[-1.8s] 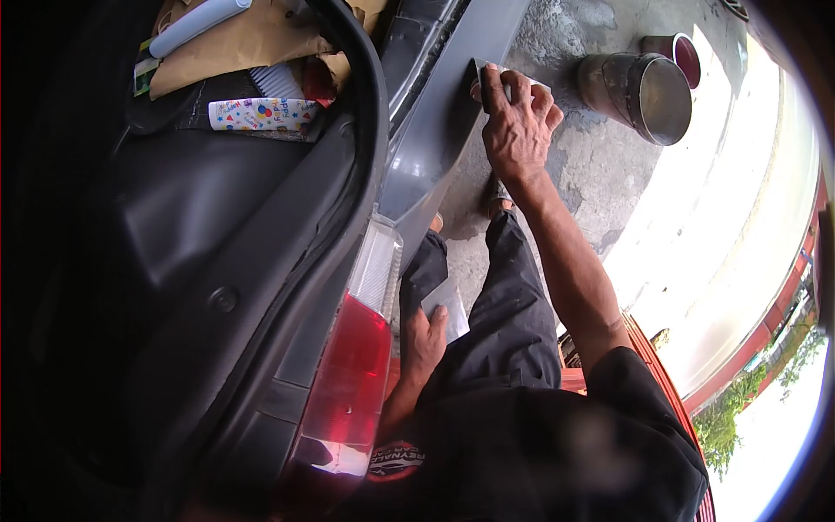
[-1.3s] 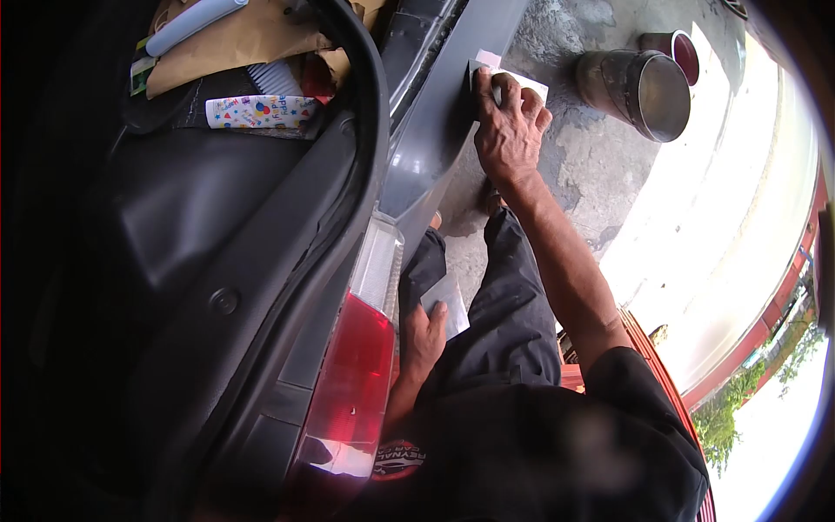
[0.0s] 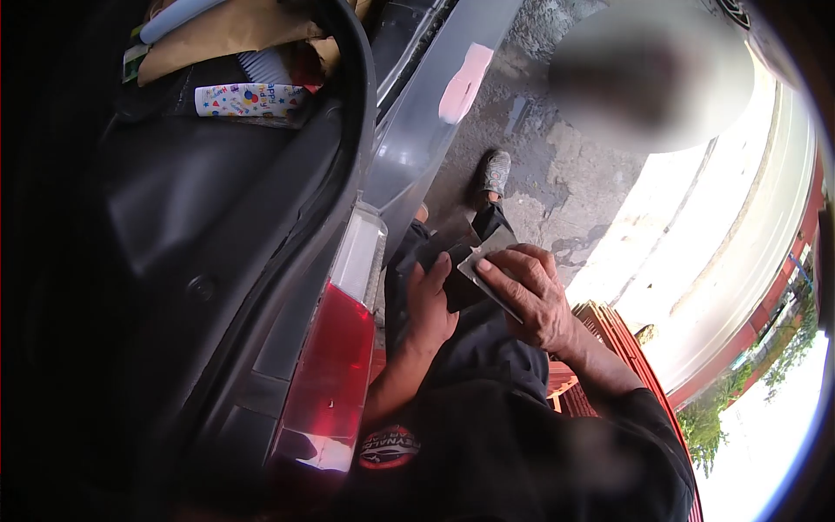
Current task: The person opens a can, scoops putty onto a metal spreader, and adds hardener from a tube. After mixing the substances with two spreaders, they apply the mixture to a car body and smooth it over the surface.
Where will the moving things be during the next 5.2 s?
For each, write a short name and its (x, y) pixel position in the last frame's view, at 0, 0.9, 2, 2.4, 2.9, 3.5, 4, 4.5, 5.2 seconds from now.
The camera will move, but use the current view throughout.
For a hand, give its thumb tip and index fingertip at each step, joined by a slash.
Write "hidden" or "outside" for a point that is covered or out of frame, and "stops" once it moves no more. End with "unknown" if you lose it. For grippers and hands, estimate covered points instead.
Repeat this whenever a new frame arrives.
metal putty spreader: (497, 270) (503, 113) (535, 259) (568, 188) (549, 254) (517, 72) (493, 53) (485, 97) (460, 160)
metal putty spreader: (450, 264) (464, 280) (472, 255) (482, 246) (469, 225) (473, 258) (465, 270) (463, 274) (468, 301)
left hand: (445, 256)/(460, 242) (456, 274)/(466, 263) (480, 258)/(485, 233) (464, 245)/(470, 227) (457, 225)/(453, 208) (456, 248)/(459, 221) (455, 262)/(467, 242) (456, 268)/(467, 244) (459, 298)/(470, 276)
right hand: (500, 293)/(478, 263) (494, 149)/(483, 108) (546, 252)/(530, 236) (577, 203)/(566, 173) (551, 291)/(530, 269) (527, 110)/(512, 66) (502, 82)/(481, 40) (474, 125)/(461, 80) (449, 184)/(426, 142)

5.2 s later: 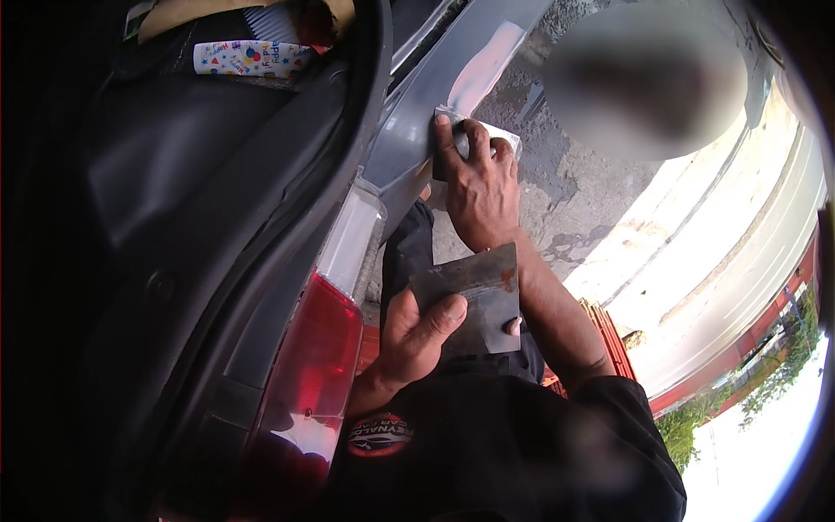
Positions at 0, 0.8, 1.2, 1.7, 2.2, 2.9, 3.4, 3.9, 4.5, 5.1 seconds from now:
metal putty spreader: (475, 144) (536, 298) (526, 166) (465, 132) (576, 215) (584, 242) (581, 211) (520, 53) (528, 42) (506, 98)
metal putty spreader: (467, 303) (476, 255) (470, 265) (464, 283) (471, 245) (503, 246) (465, 254) (454, 275) (448, 280) (447, 281)
left hand: (457, 298)/(472, 275) (457, 238)/(477, 214) (445, 261)/(452, 227) (448, 278)/(466, 253) (457, 238)/(461, 209) (493, 225)/(492, 205) (459, 247)/(449, 222) (445, 263)/(447, 259) (440, 270)/(444, 269) (439, 272)/(443, 264)
right hand: (459, 168)/(439, 120) (524, 329)/(513, 320) (532, 202)/(521, 161) (473, 158)/(449, 122) (586, 233)/(576, 202) (588, 278)/(574, 244) (582, 221)/(577, 189) (511, 88)/(506, 43) (524, 70)/(512, 26) (483, 122)/(477, 70)

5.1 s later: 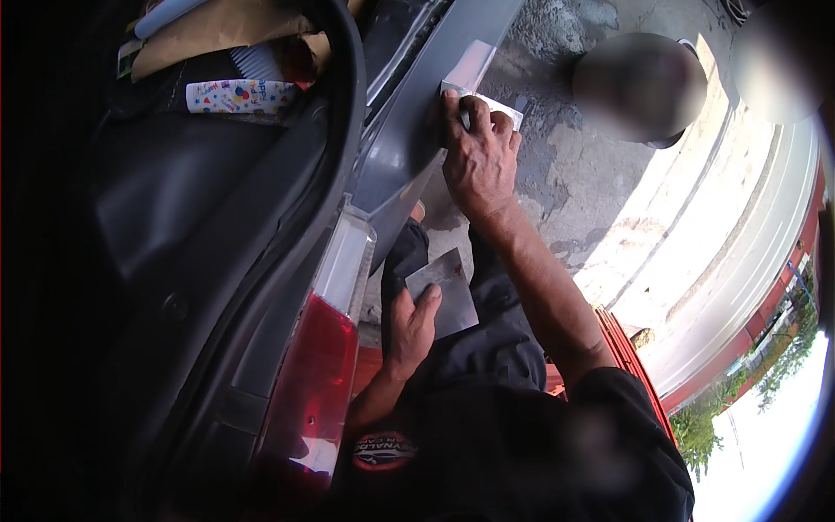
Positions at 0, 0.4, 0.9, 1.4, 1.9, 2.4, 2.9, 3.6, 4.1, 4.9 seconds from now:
metal putty spreader: (480, 115) (458, 152) (440, 190) (518, 259) (516, 76) (520, 271) (522, 55) (498, 51) (485, 102) (448, 168)
metal putty spreader: (442, 296) (440, 299) (443, 293) (464, 271) (453, 269) (456, 253) (456, 285) (449, 284) (451, 286) (453, 296)
left hand: (433, 288)/(437, 281) (432, 289)/(435, 277) (435, 283)/(435, 271) (442, 258)/(455, 240) (441, 262)/(448, 248) (447, 246)/(448, 232) (448, 276)/(451, 271) (441, 274)/(444, 268) (444, 277)/(446, 272) (447, 282)/(449, 266)
right hand: (461, 140)/(450, 92) (439, 182)/(428, 132) (461, 219)/(431, 187) (523, 298)/(498, 273) (536, 120)/(510, 77) (538, 293)/(499, 277) (529, 86)/(508, 47) (501, 83)/(485, 43) (471, 129)/(458, 82) (436, 198)/(418, 154)

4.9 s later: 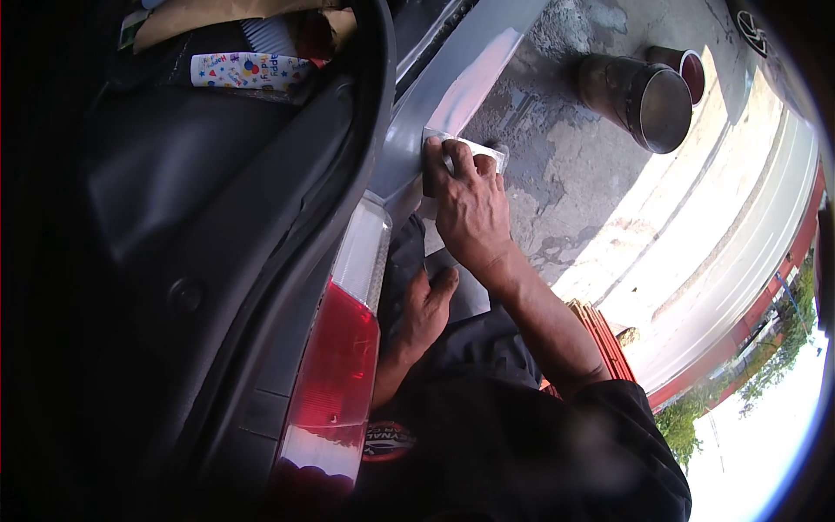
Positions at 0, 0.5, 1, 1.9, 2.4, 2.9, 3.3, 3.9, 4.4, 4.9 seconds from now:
metal putty spreader: (463, 158) (502, 209) (533, 209) (503, 91) (462, 151) (440, 181) (503, 227) (530, 261) (479, 148) (454, 165)
metal putty spreader: (459, 287) (465, 263) (462, 266) (465, 278) (465, 288) (460, 289) (466, 259) (471, 258) (449, 284) (448, 295)
left hand: (454, 272)/(455, 257) (453, 249)/(464, 236) (444, 256)/(454, 238) (454, 265)/(462, 263) (458, 268)/(468, 249) (456, 276)/(462, 253) (452, 245)/(466, 227) (454, 253)/(457, 240) (443, 276)/(436, 259) (438, 278)/(436, 266)
right hand: (450, 188)/(434, 142) (509, 255)/(486, 214) (546, 239)/(524, 209) (490, 124)/(475, 71) (449, 179)/(432, 132) (452, 208)/(424, 169) (512, 266)/(494, 229) (533, 293)/(509, 269) (483, 169)/(469, 134) (445, 198)/(429, 155)

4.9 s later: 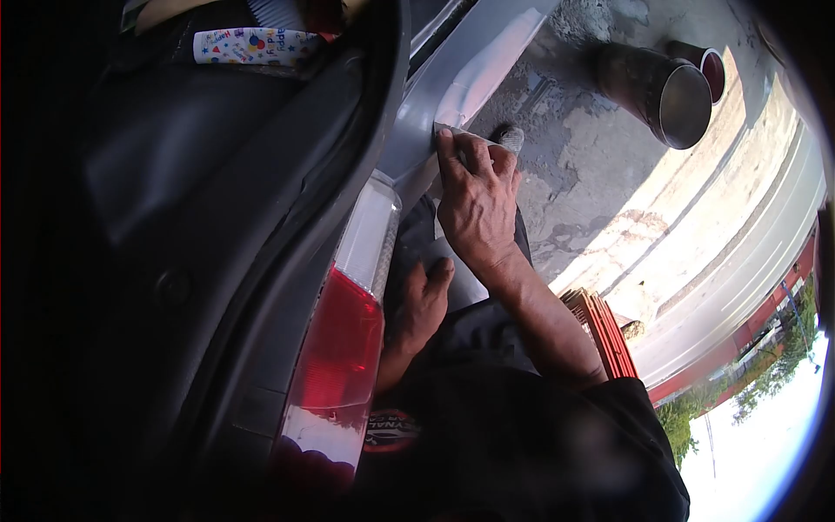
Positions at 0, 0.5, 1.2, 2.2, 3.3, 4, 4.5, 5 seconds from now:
metal putty spreader: (470, 146) (534, 78) (538, 63) (456, 158) (566, 25) (490, 119) (456, 154) (517, 263)
metal putty spreader: (457, 281) (453, 269) (453, 270) (453, 273) (475, 261) (471, 271) (469, 279) (470, 238)
left hand: (448, 263)/(446, 250) (445, 262)/(445, 249) (445, 264)/(447, 255) (444, 265)/(449, 263) (463, 255)/(469, 241) (461, 254)/(471, 238) (463, 269)/(469, 240) (459, 233)/(472, 215)
right hand: (459, 181)/(444, 135) (532, 111)/(525, 66) (517, 93)/(515, 41) (465, 192)/(442, 147) (556, 57)/(550, 6) (471, 152)/(463, 98) (464, 190)/(438, 142) (525, 304)/(504, 272)

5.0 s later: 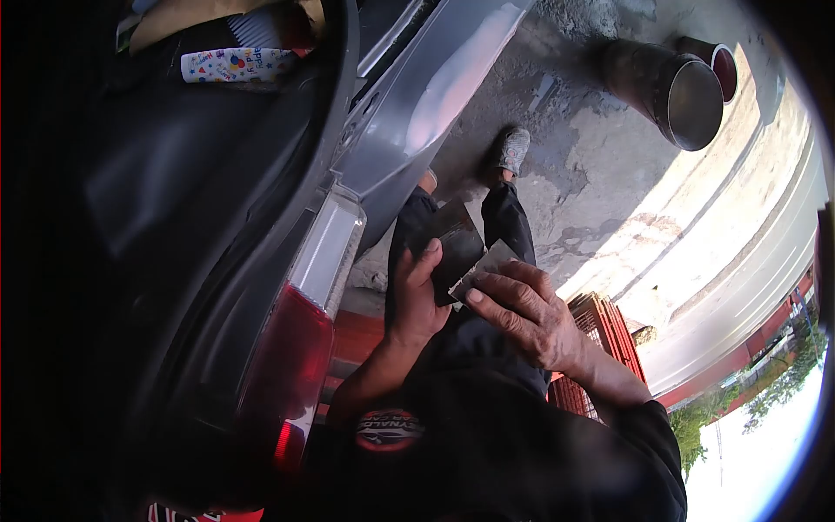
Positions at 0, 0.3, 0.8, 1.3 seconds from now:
metal putty spreader: (488, 277) (548, 226) (496, 139) (460, 165)
metal putty spreader: (446, 248) (459, 253) (459, 277) (444, 281)
left hand: (434, 243)/(450, 224) (444, 245)/(458, 221) (447, 268)/(456, 248) (436, 272)/(444, 256)
right hand: (499, 318)/(471, 287) (542, 254)/(529, 223) (489, 164)/(492, 127) (446, 189)/(447, 165)

